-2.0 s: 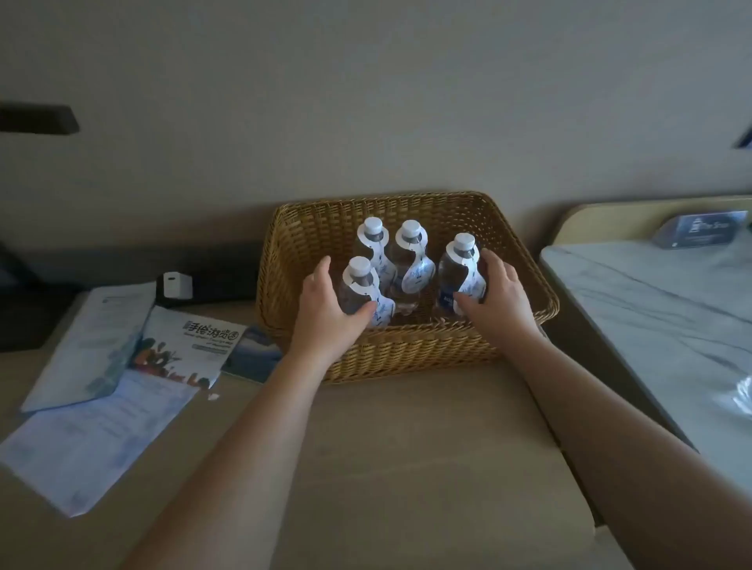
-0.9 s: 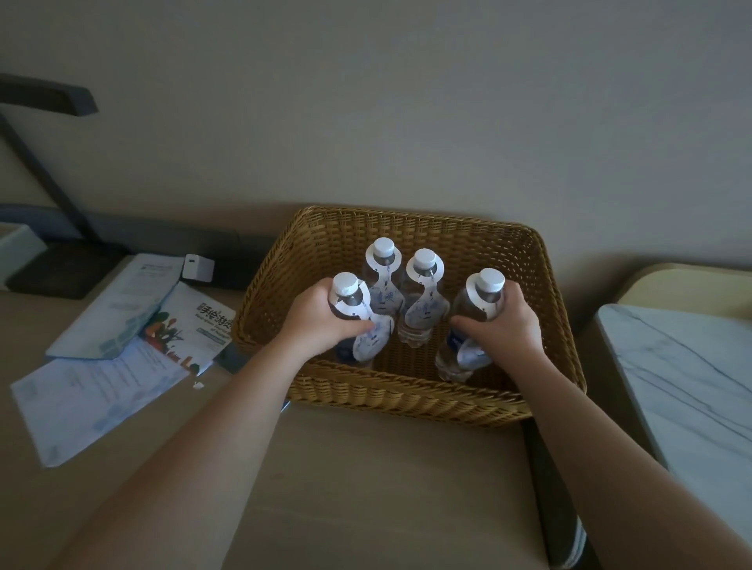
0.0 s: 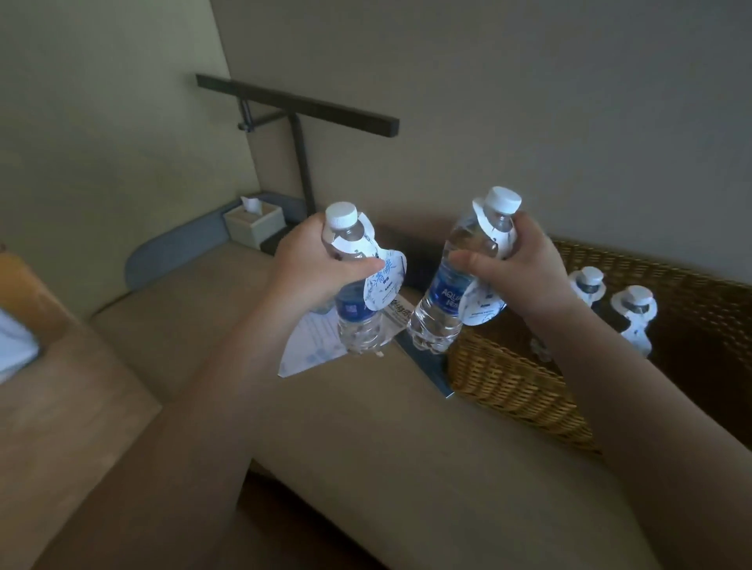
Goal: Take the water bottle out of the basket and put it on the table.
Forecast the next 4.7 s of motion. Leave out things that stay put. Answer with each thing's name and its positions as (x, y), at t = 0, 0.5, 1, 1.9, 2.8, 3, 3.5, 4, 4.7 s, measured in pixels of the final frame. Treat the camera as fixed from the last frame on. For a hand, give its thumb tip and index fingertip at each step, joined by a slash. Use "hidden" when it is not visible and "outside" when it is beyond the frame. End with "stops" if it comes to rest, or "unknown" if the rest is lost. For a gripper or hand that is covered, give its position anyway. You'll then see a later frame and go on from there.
clear water bottle with blue band: (355, 280) (288, 358) (281, 355) stops
clear water bottle with blue band: (463, 273) (362, 337) (342, 340) stops
clear water bottle with blue band: (570, 308) (570, 308) (570, 308) (570, 308) (572, 314) (573, 317) (566, 299) (494, 228) (382, 377)
clear water bottle with blue band: (623, 323) (623, 323) (623, 323) (623, 323) (615, 335) (627, 336) (637, 320) (574, 259) (433, 375)
white and blue paper neck tag: (382, 274) (307, 357) (300, 356) stops
white and blue paper neck tag: (483, 294) (365, 357) (343, 360) (349, 348) stops
white and blue paper neck tag: (584, 294) (584, 294) (584, 294) (584, 294) (582, 298) (582, 300) (580, 308) (502, 246) (383, 398)
white and blue paper neck tag: (636, 335) (636, 335) (636, 335) (636, 335) (616, 347) (628, 350) (646, 335) (592, 282) (435, 398)
left hand: (385, 263)/(356, 232) (309, 349)/(286, 327) (300, 350)/(277, 319) (482, 279)/(459, 235) (621, 314)/(575, 274) (614, 313)/(575, 281) (605, 285)/(576, 266) (545, 201)/(508, 181) (415, 366)/(379, 335)
right hand: (451, 257)/(477, 224) (340, 332)/(367, 299) (321, 342)/(347, 307) (518, 294)/(531, 286) (601, 320)/(631, 308) (619, 324)/(653, 313) (628, 304)/(663, 290) (568, 244)/(597, 220) (409, 368)/(438, 337)

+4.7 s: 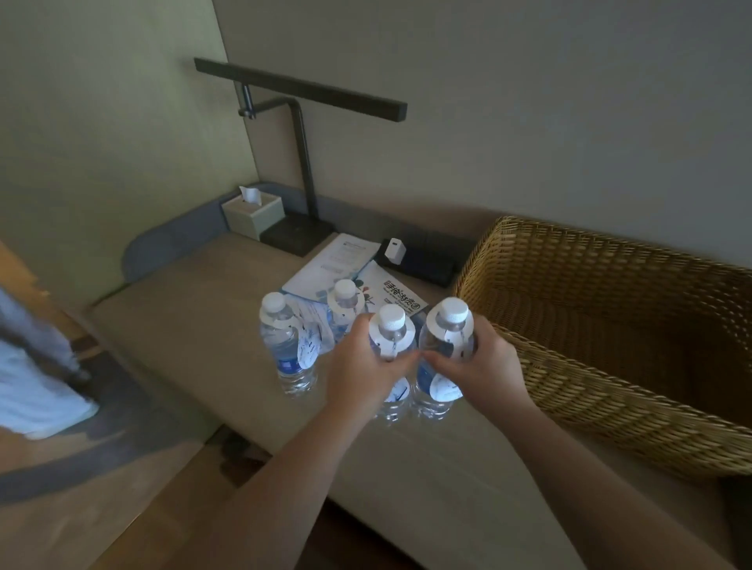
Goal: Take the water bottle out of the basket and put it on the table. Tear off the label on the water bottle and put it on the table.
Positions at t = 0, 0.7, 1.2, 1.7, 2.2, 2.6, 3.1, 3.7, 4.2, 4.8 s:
clear water bottle with blue band: (391, 362) (388, 375) stops
clear water bottle with blue band: (443, 358) (449, 379) (450, 375) (488, 390) (543, 437) (539, 441) (539, 445) (544, 449) stops
white and blue paper neck tag: (395, 382) (403, 394) (384, 394) stops
white and blue paper neck tag: (447, 381) (451, 403) (460, 399) (495, 418) (552, 466) (549, 467) (596, 458) outside (664, 569) (707, 564)
left hand: (427, 348)/(389, 320) (421, 376)/(368, 328) (447, 386)/(435, 345) (473, 397)/(478, 356) (540, 442)/(531, 411) (557, 438)/(549, 382) (577, 464)/(563, 403) (571, 462)/(551, 405) (572, 458)/(543, 399) (572, 459)/(546, 401)
right hand: (420, 352)/(448, 321) (429, 380)/(455, 346) (461, 379)/(469, 342) (506, 406)/(495, 361) (568, 457)/(559, 401) (564, 474)/(567, 450) (625, 455)/(615, 447) (677, 564)/(674, 559) outside/(646, 564) (649, 569)/(684, 550)

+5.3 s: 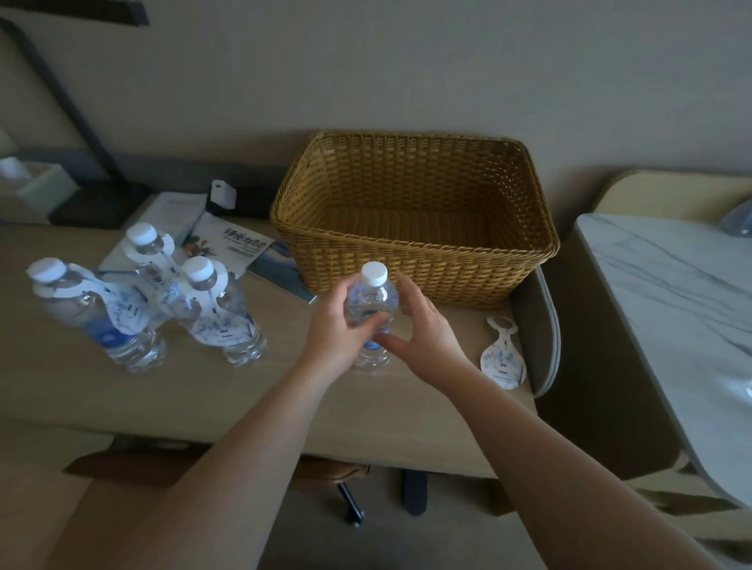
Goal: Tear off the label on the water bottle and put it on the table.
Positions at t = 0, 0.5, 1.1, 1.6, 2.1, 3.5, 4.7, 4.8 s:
clear water bottle with blue band: (223, 313) (223, 313) (223, 313) (222, 311) (275, 317) (288, 316) stops
clear water bottle with blue band: (372, 315) (352, 310) (341, 302) stops
white and blue paper neck tag: (220, 324) (220, 324) (220, 324) (228, 329) (281, 334) (460, 353) (497, 352) (499, 353)
left hand: (387, 316)/(364, 279) (365, 301)/(333, 267) (221, 311)/(200, 291) (212, 306)/(205, 275) (260, 318)/(255, 288) (309, 320)/(273, 288) (309, 316)/(271, 283) (309, 320)/(270, 282)
right hand: (373, 333)/(399, 271) (345, 321)/(350, 269) (295, 307)/(303, 273) (225, 319)/(238, 271) (278, 330)/(276, 279) (467, 356)/(466, 354) (473, 377)/(483, 357) (456, 375)/(464, 354)

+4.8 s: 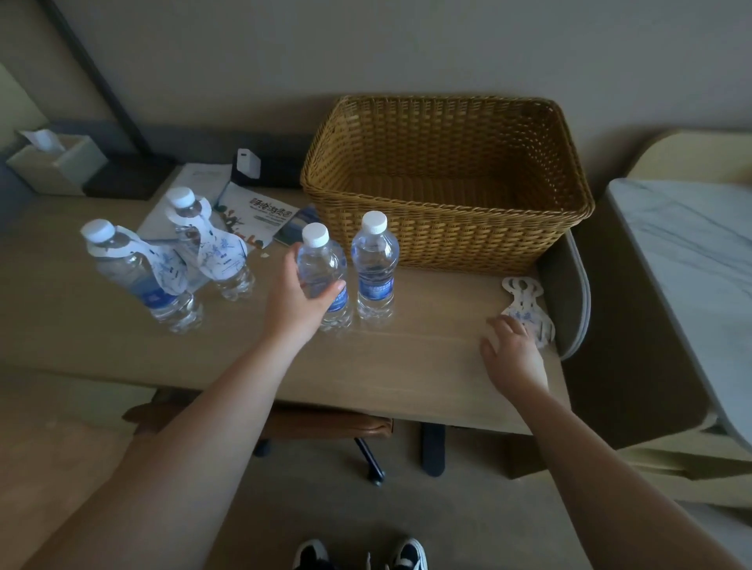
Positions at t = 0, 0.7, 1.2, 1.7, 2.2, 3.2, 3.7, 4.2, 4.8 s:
clear water bottle with blue band: (143, 279) (143, 279) (145, 273) (163, 282) (173, 291) (244, 296) (259, 286) stops
white and blue paper neck tag: (166, 266) (166, 266) (162, 253) (178, 284) (196, 301) (352, 285) (506, 312) (521, 315) (523, 324)
left hand: (344, 280)/(304, 243) (160, 328)/(152, 312) (135, 271)/(107, 240) (139, 276)/(132, 242) (151, 289)/(140, 252) (240, 292)/(212, 263) (273, 280)/(236, 254) stops
right hand: (484, 336)/(491, 316) (269, 342)/(269, 319) (170, 294)/(178, 268) (151, 291)/(171, 256) (183, 284)/(178, 286) (354, 275)/(350, 272) (521, 306)/(524, 305) (504, 338)/(516, 323) (457, 340)/(473, 322)

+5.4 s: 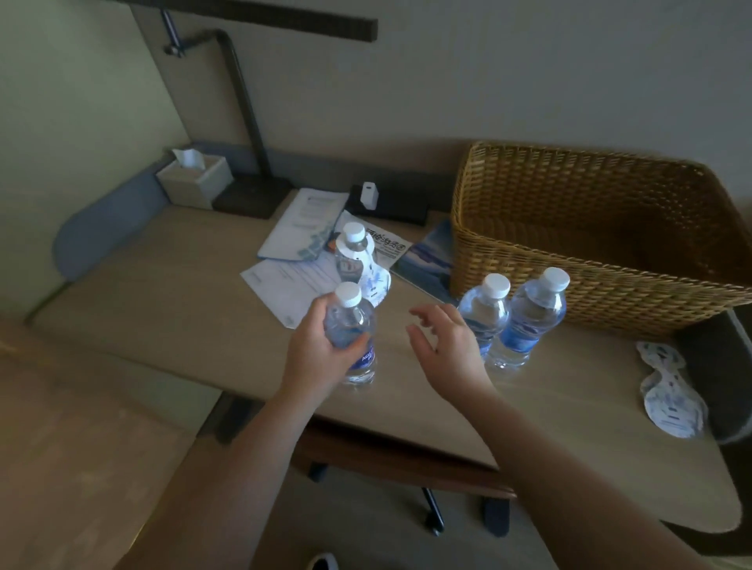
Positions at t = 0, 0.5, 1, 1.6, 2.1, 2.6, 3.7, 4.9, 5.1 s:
white and blue paper neck tag: (375, 279) (375, 279) (364, 280) (368, 252) (396, 238) (507, 252) (678, 398) stops
left hand: (371, 337)/(348, 305) (330, 269)/(326, 249) (354, 271)/(348, 240) (358, 267)/(350, 242) (360, 243)/(346, 215) (443, 243)/(436, 198) (639, 381)/(627, 336) (542, 393)/(526, 350) (467, 392)/(448, 360)
right hand: (411, 325)/(411, 308) (368, 280)/(402, 262) (371, 283)/(388, 270) (381, 247)/(380, 249) (410, 230)/(409, 230) (521, 250)/(521, 247) (706, 391)/(700, 389) (570, 413)/(568, 389) (522, 401)/(523, 369)

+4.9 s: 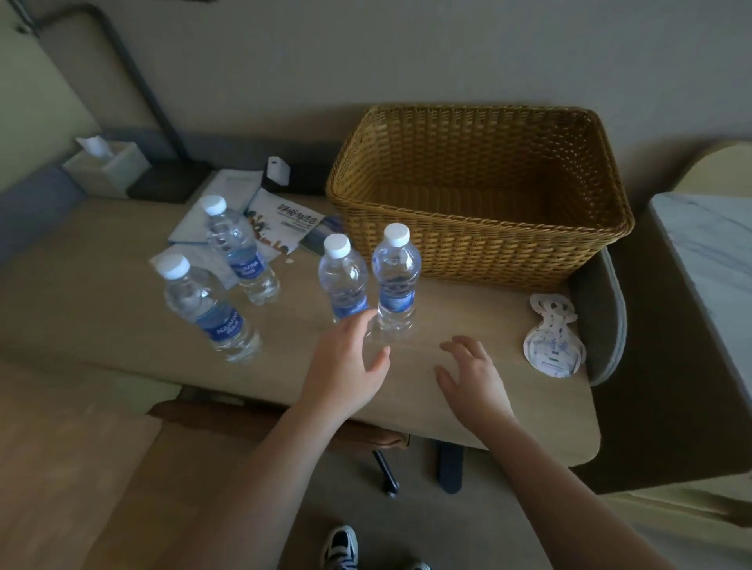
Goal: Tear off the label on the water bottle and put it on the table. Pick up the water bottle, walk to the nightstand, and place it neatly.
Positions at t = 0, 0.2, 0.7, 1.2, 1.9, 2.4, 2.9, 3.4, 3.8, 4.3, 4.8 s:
clear water bottle with blue band: (209, 309) (209, 309) (207, 301) (221, 305) (228, 305) (321, 327) (635, 526) outside hidden hidden hidden
clear water bottle with blue band: (344, 282) (344, 282) (345, 285) (318, 297) (293, 311) (386, 355) outside hidden hidden hidden hidden
left hand: (389, 346)/(377, 306) (313, 350)/(299, 321) (225, 303)/(164, 270) (221, 306)/(190, 265) (231, 309)/(198, 267) (328, 344)/(310, 294) outside/(700, 511) unknown
right hand: (438, 365)/(442, 343) (381, 356)/(387, 326) (312, 299)/(366, 254) (282, 293)/(329, 263) (257, 315)/(292, 270) (342, 350)/(402, 320) outside unknown

